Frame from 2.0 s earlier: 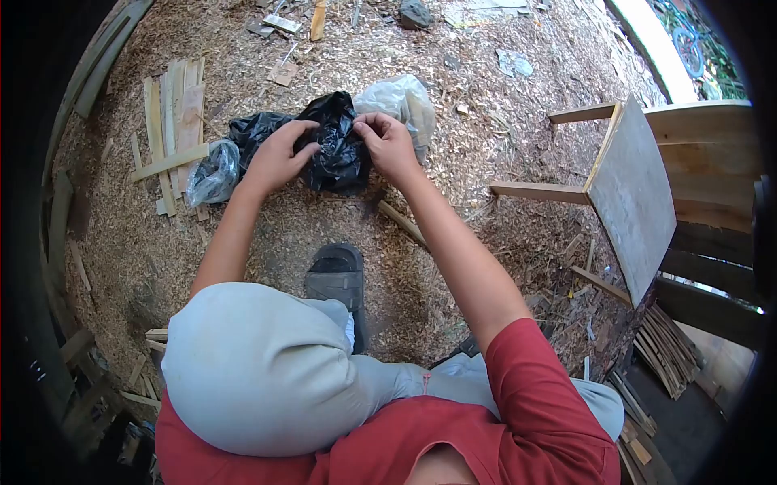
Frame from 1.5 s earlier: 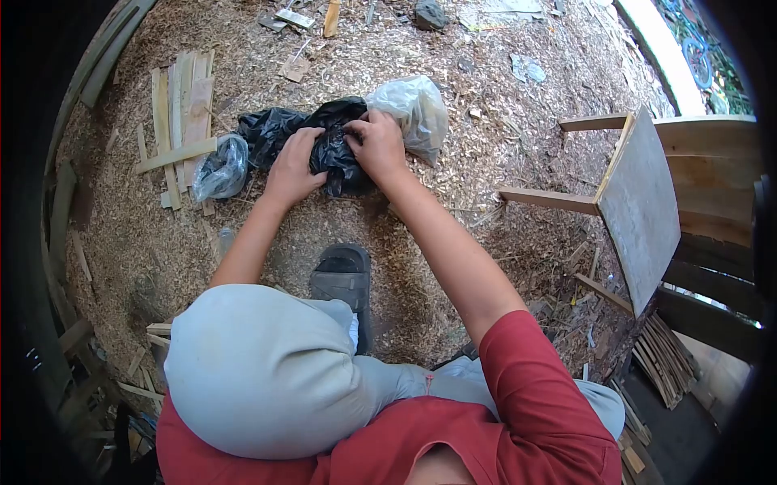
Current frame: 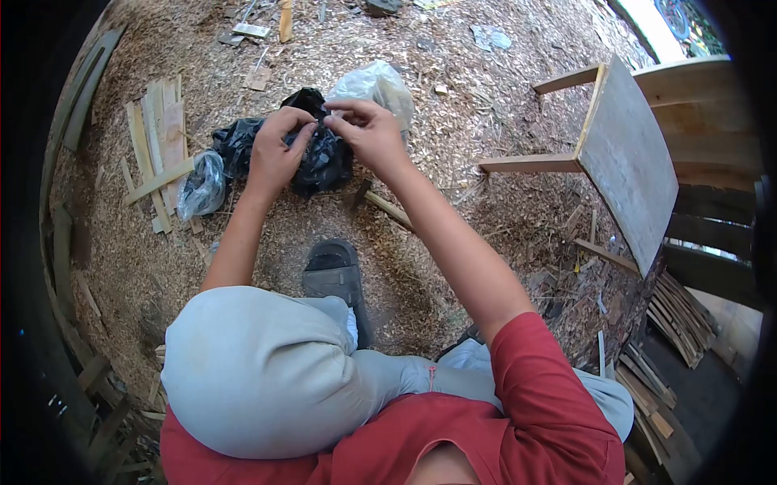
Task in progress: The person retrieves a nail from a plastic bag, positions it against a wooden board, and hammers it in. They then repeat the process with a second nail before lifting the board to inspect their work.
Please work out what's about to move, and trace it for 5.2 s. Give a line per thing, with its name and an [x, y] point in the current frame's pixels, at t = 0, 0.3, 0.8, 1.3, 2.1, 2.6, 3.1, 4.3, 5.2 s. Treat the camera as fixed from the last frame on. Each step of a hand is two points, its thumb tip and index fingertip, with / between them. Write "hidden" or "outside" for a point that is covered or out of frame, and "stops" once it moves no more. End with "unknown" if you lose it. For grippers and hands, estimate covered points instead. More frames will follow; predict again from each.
wooden-handled hammer: [388, 210] [387, 207] [439, 208] [598, 249] [625, 224] [631, 231] [633, 247] [589, 221] [652, 242]
small wooden table with gray board top: [625, 160] [625, 160] [625, 160] [625, 160] [625, 160] [629, 167] [623, 178] [636, 185] [645, 139]
small metal nail: [321, 119] [309, 120] [394, 130] hidden hidden hidden hidden hidden hidden
left hand: [312, 127]/[310, 122] [309, 123]/[307, 119] [387, 135]/[393, 128] [605, 134]/[601, 129] [591, 34]/[591, 41] [601, 56]/[609, 64] [605, 67]/[608, 81] [620, 74]/[625, 87] [592, 125]/[603, 128]
right hand: [327, 124]/[327, 115] [382, 209]/[390, 202] [416, 209]/[422, 195] [591, 248]/[587, 238] [607, 211]/[630, 198] [615, 222]/[631, 208] [620, 234]/[625, 232] [590, 185]/[572, 196] [648, 226]/[643, 217]

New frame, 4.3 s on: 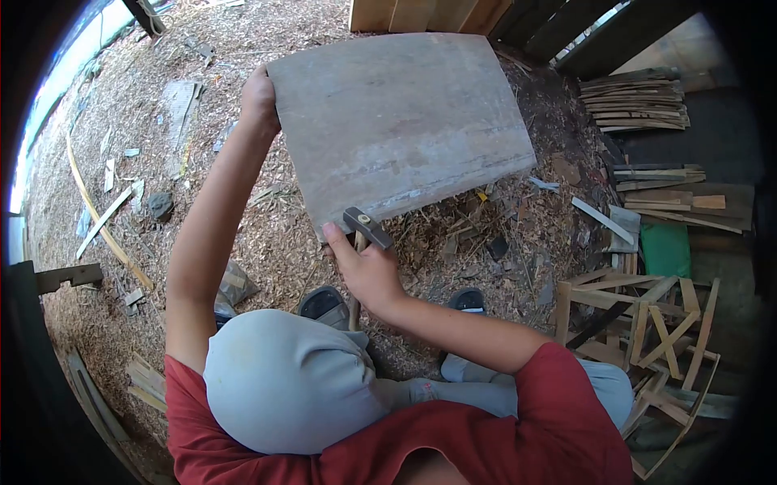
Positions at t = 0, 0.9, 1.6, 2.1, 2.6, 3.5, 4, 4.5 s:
wooden-handled hammer: [361, 247] [497, 126] [502, 130] [492, 121] [448, 167] [447, 171] stops
small wooden table with gray board top: [401, 125] [379, 68] [392, 102] [392, 119] [414, 125] [426, 137] [431, 143] [446, 154]
left hand: [284, 65]/[306, 61] [300, 154]/[310, 140] [328, 145]/[343, 138] [332, 145]/[342, 140] [352, 149]/[357, 147] [367, 176]/[365, 165] [369, 178]/[375, 168] [363, 172]/[373, 159]
right hand: [325, 228]/[330, 245] [474, 122]/[464, 117] [468, 122]/[465, 113] [459, 131]/[462, 102] [413, 177]/[386, 157] stops

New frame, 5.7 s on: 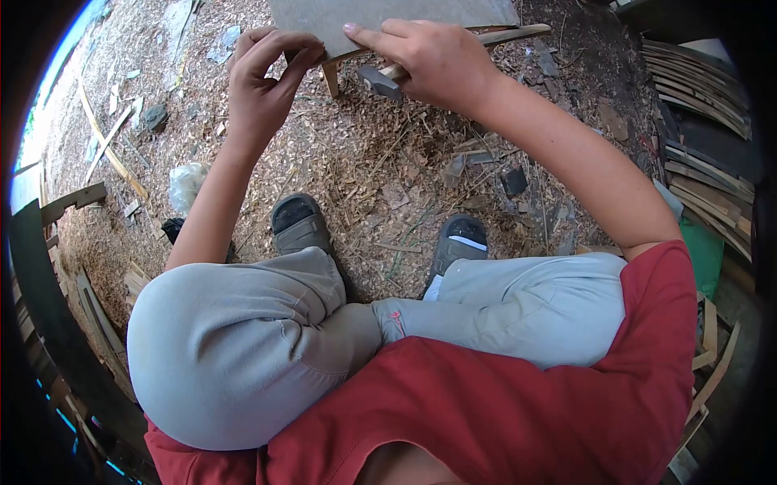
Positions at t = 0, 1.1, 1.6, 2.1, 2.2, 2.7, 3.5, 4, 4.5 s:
wooden-handled hammer: [425, 61] [418, 46] [379, 51] [377, 32] [375, 39] [376, 36] [398, 33] [388, 28] [380, 15]
small wooden table with gray board top: [391, 11] outside outside outside outside outside outside outside outside
small metal nail: hidden [305, 54] [302, 55] [299, 55] [302, 53] [303, 53] [262, 49] stops
left hand: [312, 54]/[316, 42] [317, 56]/[299, 41] [316, 56]/[294, 47] [311, 59]/[301, 50] [310, 59]/[302, 49] [310, 58]/[304, 50] [284, 46]/[299, 44] [257, 19]/[309, 4] [289, 30]/[323, 21]
right hand: [397, 62]/[351, 32] [369, 36]/[361, 23] [363, 59]/[350, 34] [360, 38]/[340, 10] [355, 46]/[334, 18] [361, 39]/[337, 11] [380, 32]/[373, 9] [366, 27]/[361, 8] [355, 13]/outside

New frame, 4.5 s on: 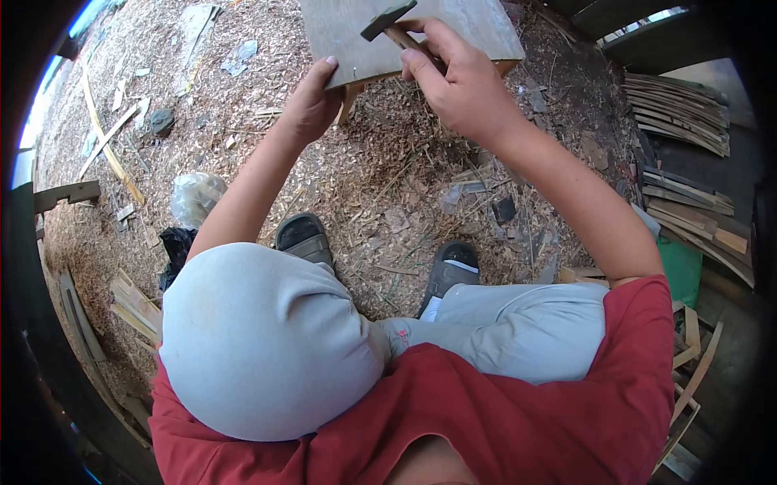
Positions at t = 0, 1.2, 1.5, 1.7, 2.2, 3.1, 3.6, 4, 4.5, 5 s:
wooden-handled hammer: [425, 58] [411, 85] [400, 71] [399, 68] [376, 70] [402, 83] [396, 88] [396, 88] [399, 65] [393, 100]
small wooden table with gray board top: [407, 27] [400, 18] [400, 14] [401, 16] [399, 18] [399, 24] [397, 20] [398, 17] [397, 15] [394, 9]
left hand: [330, 55]/[357, 51] [332, 66]/[356, 64] [328, 63]/[352, 57] [329, 64]/[354, 57] [326, 66]/[352, 67] [327, 66]/[357, 70] [328, 63]/[353, 56] [331, 64]/[357, 62] [327, 63]/[353, 59] [323, 61]/[348, 57]
right hand: [406, 53]/[402, 31] [399, 90]/[385, 63] [390, 71]/[381, 48] [369, 75]/[384, 68] [346, 75]/[364, 73] [394, 84]/[386, 62] [389, 87]/[375, 56] [389, 88]/[374, 50] [391, 81]/[380, 38] [391, 107]/[378, 76]

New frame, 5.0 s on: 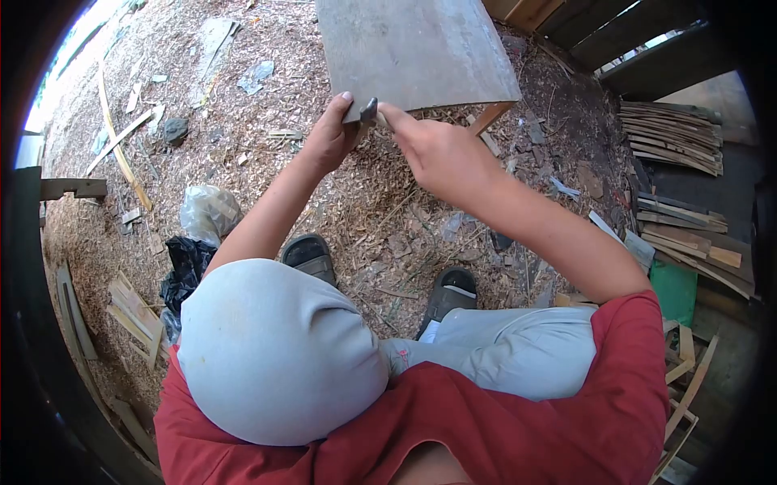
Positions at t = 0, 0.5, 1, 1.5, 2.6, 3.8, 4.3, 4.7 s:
wooden-handled hammer: [406, 132] [431, 125] [440, 127] [435, 107] [436, 78] [418, 88] [428, 87] [417, 124]
small wooden table with gray board top: [413, 48] [411, 46] [412, 47] [411, 46] [411, 44] [408, 37] stops
right hand: [404, 138]/[393, 108] [408, 108]/[399, 92] [412, 95]/[411, 114] [410, 88]/[413, 100] [418, 78]/[426, 75] [399, 105]/[406, 93] [407, 102]/[413, 92] [398, 124]/[405, 114]

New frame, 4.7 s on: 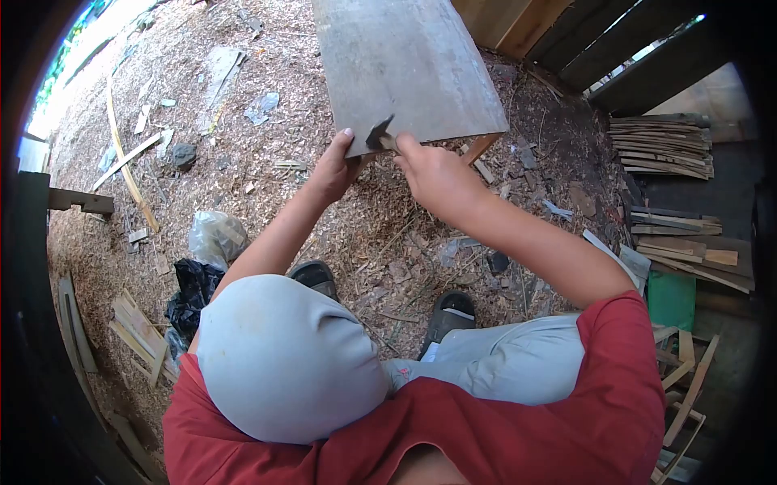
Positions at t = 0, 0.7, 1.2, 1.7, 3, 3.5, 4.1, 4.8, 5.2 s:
wooden-handled hammer: [414, 158] [412, 148] [407, 165] [415, 139] [498, 148] [482, 154] [461, 172] [455, 165] [463, 173]
small wooden table with gray board top: [403, 70] [403, 67] [403, 68] [403, 69] [405, 78] [388, 78] [384, 80] [384, 85] [393, 91]
left hand: [348, 128]/[367, 124] [346, 127]/[366, 123] [345, 129]/[367, 129] [343, 126]/[365, 122] [312, 141]/[354, 124] [310, 132]/[326, 124] [278, 146]/[328, 133] [286, 142]/[320, 130] [299, 145]/[318, 129]
right hand: [396, 158]/[403, 149] [401, 153]/[404, 143] [394, 156]/[399, 147] [402, 137]/[405, 121] [490, 114]/[498, 124] [480, 122]/[475, 130] [483, 142]/[455, 139] [478, 140]/[452, 128] [491, 147]/[454, 138]

